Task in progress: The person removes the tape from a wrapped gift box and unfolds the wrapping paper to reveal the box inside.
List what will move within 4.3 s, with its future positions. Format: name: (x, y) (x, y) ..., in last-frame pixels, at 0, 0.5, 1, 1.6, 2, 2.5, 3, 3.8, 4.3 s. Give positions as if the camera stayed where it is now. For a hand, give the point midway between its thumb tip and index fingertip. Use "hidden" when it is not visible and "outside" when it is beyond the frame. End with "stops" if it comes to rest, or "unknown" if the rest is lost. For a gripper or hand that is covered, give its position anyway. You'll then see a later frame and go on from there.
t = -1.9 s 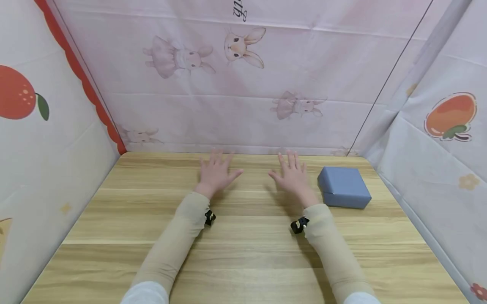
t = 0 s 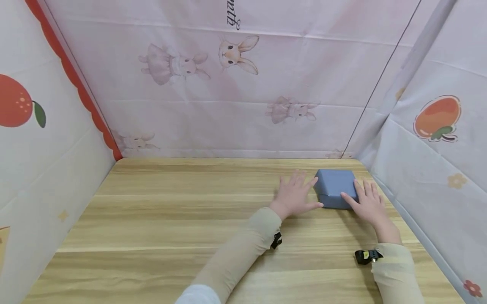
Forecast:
blue gift box: (337, 188) (336, 188) (328, 188) (310, 187) (299, 187) (287, 188) (274, 188) (254, 189) (249, 190)
blue wrapping paper: (337, 188) (336, 188) (328, 188) (310, 187) (299, 187) (287, 188) (274, 188) (254, 189) (249, 190)
left hand: (316, 191) (327, 197) (320, 196) (301, 193) unknown
right hand: (345, 186) (344, 186) (336, 186) (318, 187) (307, 187) (295, 188) (282, 188) (263, 190) (257, 192)

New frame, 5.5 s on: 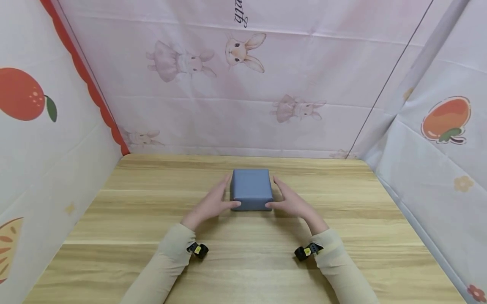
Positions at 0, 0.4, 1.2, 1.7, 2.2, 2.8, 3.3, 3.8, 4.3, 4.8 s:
blue gift box: (252, 189) (252, 188) (253, 186) (257, 183) (256, 180) (253, 181) (256, 183) stops
blue wrapping paper: (252, 189) (252, 188) (253, 186) (257, 183) (256, 180) (253, 181) (256, 183) stops
piece of clear tape: hidden hidden hidden hidden (257, 184) (255, 177) (255, 174) (255, 172) stops
right hand: (266, 189) (264, 191) (267, 183) (271, 177) (274, 177) (267, 180) (271, 178) (273, 178) (265, 185) (266, 189)

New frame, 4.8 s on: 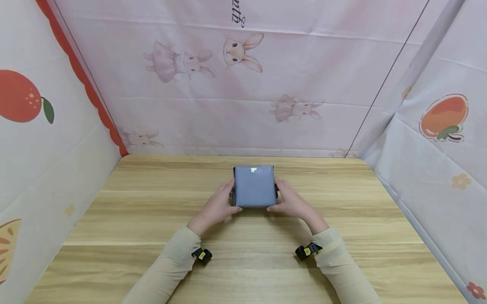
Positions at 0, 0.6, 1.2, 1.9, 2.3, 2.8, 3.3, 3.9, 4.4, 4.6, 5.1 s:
right hand: (266, 190) (263, 190) (267, 189) (252, 176) (250, 174) (249, 172) (249, 172) (248, 170) (249, 164) stops

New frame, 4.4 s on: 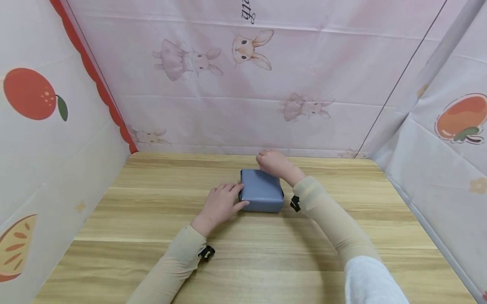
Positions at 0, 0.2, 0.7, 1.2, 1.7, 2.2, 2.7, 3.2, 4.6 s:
right hand: (256, 164) (257, 164) (258, 162) (267, 164) (271, 176) (273, 183) (273, 182) (273, 182) (279, 184)

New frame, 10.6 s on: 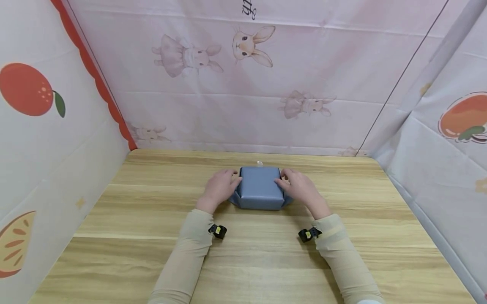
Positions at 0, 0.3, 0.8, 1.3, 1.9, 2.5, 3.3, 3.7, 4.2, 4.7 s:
blue wrapping paper: (261, 188) (261, 189) (261, 188) (262, 187) (261, 187) (261, 193) (262, 214) (264, 225) (262, 227) (261, 228)
left hand: (236, 175) (241, 172) (244, 168) (246, 169) (246, 167) (245, 176) (235, 228) (235, 242) (247, 250) (236, 245)
right hand: (275, 179) (274, 172) (273, 171) (272, 171) (270, 169) (275, 177) (290, 224) (287, 241) (269, 246) (280, 247)

